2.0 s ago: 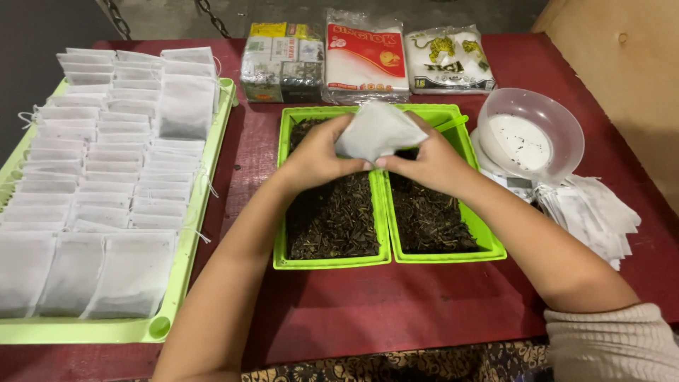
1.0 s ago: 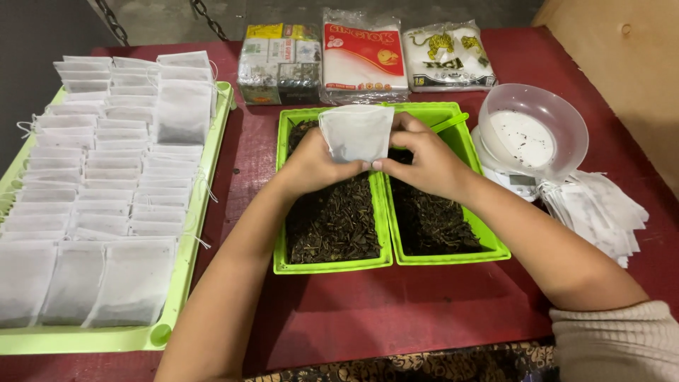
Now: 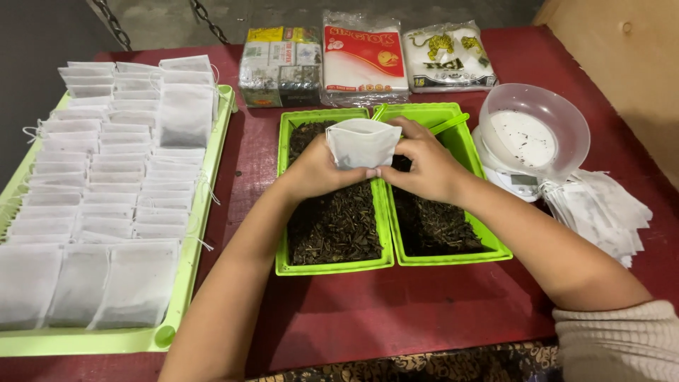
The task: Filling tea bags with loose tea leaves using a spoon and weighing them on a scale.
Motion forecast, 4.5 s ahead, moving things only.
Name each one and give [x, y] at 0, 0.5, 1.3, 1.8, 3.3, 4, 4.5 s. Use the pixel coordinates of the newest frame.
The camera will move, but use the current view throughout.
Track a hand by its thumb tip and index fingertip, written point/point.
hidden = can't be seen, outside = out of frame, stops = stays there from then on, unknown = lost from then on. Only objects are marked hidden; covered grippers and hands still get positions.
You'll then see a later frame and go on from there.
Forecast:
filled white tea bag: [363, 144] [361, 141] [372, 143] [369, 141] [371, 138] stops
left hand: [376, 171]/[379, 143] [377, 172]/[379, 138] [369, 172]/[372, 137] [370, 169]/[374, 133] [368, 166]/[375, 134] [371, 162]/[375, 145] [370, 158]/[375, 146]
right hand: [378, 174]/[380, 158] [379, 169]/[380, 159] [380, 163]/[384, 154] [384, 161]/[381, 150] [380, 166]/[389, 158] stops

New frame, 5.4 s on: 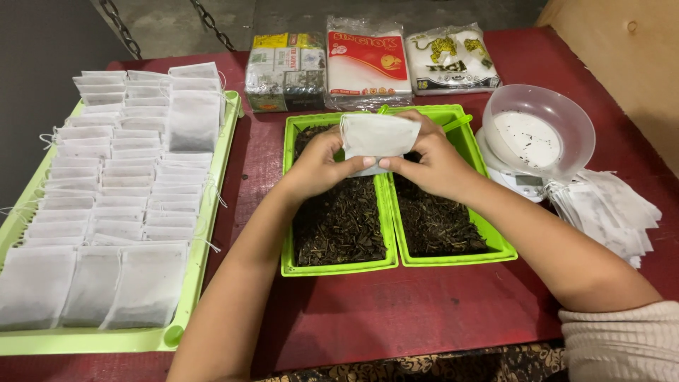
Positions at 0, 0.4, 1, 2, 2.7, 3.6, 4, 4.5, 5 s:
filled white tea bag: [378, 140] [383, 129] [373, 135] [375, 141] [373, 139] [378, 132] [387, 126] [390, 137] [381, 143]
left hand: [372, 164]/[375, 153] [374, 167]/[373, 146] [372, 156]/[374, 138] [369, 163]/[376, 142] [369, 152]/[369, 154] [373, 155]/[373, 141] [374, 167]/[378, 148] [385, 171]/[385, 153] [376, 162]/[381, 146]
right hand: [383, 162]/[383, 148] [387, 152]/[386, 132] [381, 166]/[384, 149] [386, 154]/[388, 147] [381, 159]/[384, 151] [381, 162]/[378, 149] [381, 160]/[376, 142] [384, 157]/[381, 133] [391, 152]/[388, 152]

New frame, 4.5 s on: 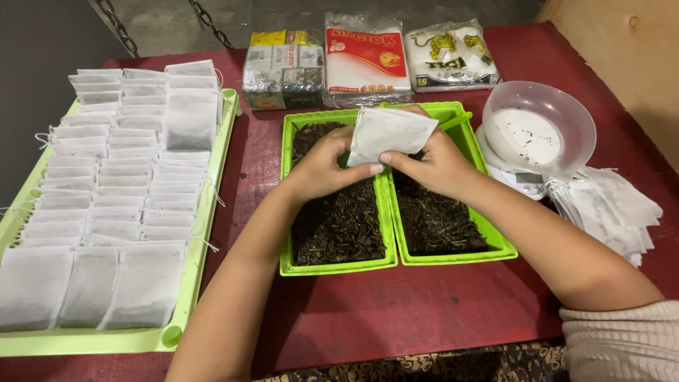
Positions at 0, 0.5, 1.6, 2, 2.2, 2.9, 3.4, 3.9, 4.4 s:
filled white tea bag: [389, 135] [380, 141] [375, 137] [455, 90] [533, 78] [532, 127] [539, 127] stops
left hand: [383, 169]/[384, 151] [374, 160]/[379, 144] [368, 148]/[368, 137] [355, 133]/[351, 139] [345, 123]/[342, 128] [310, 121]/[296, 111] [314, 126]/[297, 114] [318, 130]/[298, 115] [319, 131]/[298, 114]
right hand: [383, 154]/[379, 130] [390, 150]/[387, 150] [392, 151]/[394, 147] [467, 107]/[472, 106] [542, 94]/[542, 90] [535, 142]/[552, 150] [563, 119]/[576, 104] [570, 117]/[579, 104] [566, 120]/[574, 107]

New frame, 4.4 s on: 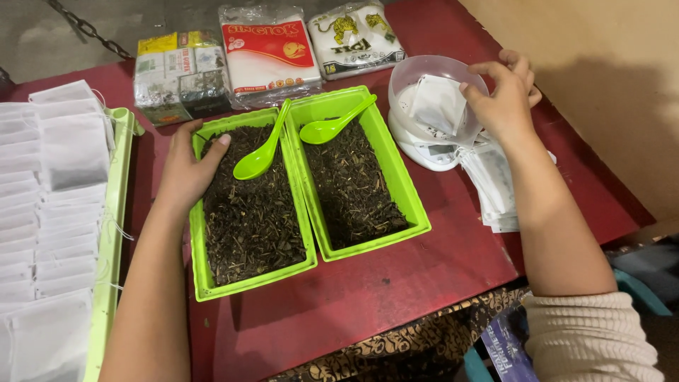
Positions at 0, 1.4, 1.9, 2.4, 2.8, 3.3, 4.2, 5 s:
filled white tea bag: [438, 104] [438, 104] [438, 104] [438, 104] [438, 104] [438, 104] [436, 102] [388, 69]
left hand: [224, 139]/[201, 123] [227, 143]/[203, 124] [227, 143]/[203, 123] [229, 144]/[203, 123] [228, 143]/[204, 123] [229, 143]/[204, 123] [227, 145]/[203, 124] [260, 136]/[239, 97]
right hand: [463, 88]/[468, 74] [463, 91]/[463, 81] [461, 91]/[463, 82] [479, 72]/[475, 68] [477, 72]/[473, 69] [472, 78]/[468, 73] [443, 89]/[446, 72] [410, 68]/[416, 72]

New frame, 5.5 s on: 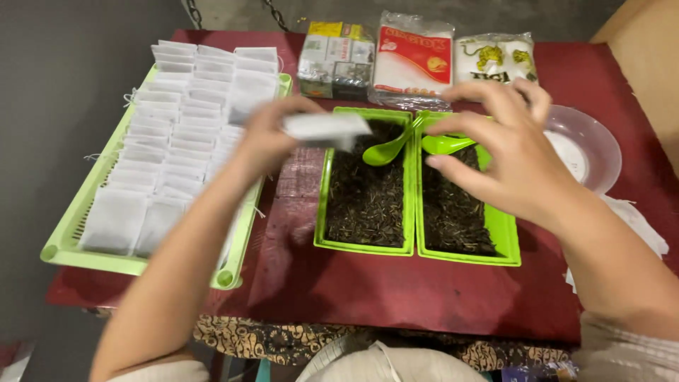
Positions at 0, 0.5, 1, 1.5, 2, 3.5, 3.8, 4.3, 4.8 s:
filled white tea bag: [326, 129] [244, 117] [248, 112] stops
empty white drawstring tea bag: hidden hidden hidden hidden [613, 237] [412, 152] [412, 145] [421, 149] [425, 159]
left hand: [322, 136]/[324, 115] [233, 112]/[234, 120] [242, 107]/[212, 79] [425, 157]/[419, 104] [576, 270]/[596, 225] [433, 128]/[456, 100] [435, 121]/[448, 105] [410, 126]/[414, 115] [425, 132]/[421, 131]
right hand: [433, 163]/[431, 137] [539, 192]/[545, 177] [567, 201]/[571, 189] [603, 206]/[606, 203] [612, 252]/[619, 241] [471, 125]/[469, 119] [448, 138]/[451, 126] [441, 130]/[440, 118] [444, 147]/[446, 136]

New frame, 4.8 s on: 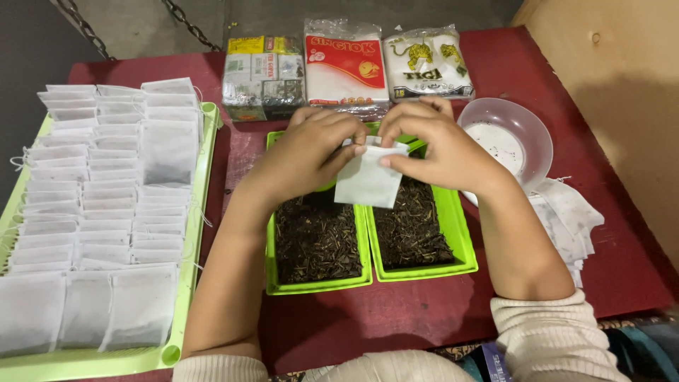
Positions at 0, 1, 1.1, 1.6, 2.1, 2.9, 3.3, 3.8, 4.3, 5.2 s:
empty white drawstring tea bag: [370, 173] [385, 172] [382, 175] [382, 169] [376, 165] [369, 170] [365, 173] [368, 179] [371, 175] [366, 138]
left hand: [361, 153]/[356, 151] [352, 173]/[362, 157] [356, 171]/[361, 157] [357, 172]/[359, 165] [363, 173]/[365, 163] [361, 152]/[364, 148] [351, 143]/[355, 146] [372, 147]/[367, 152] [368, 168]/[359, 157] [386, 183]/[365, 78]
right hand: [384, 163]/[384, 152] [394, 166]/[394, 162] [393, 172]/[393, 167] [394, 167]/[394, 163] [384, 168]/[380, 162] [398, 163]/[392, 153] [403, 170]/[390, 165] [397, 171]/[401, 159] [394, 168]/[391, 163] [377, 156]/[382, 154]

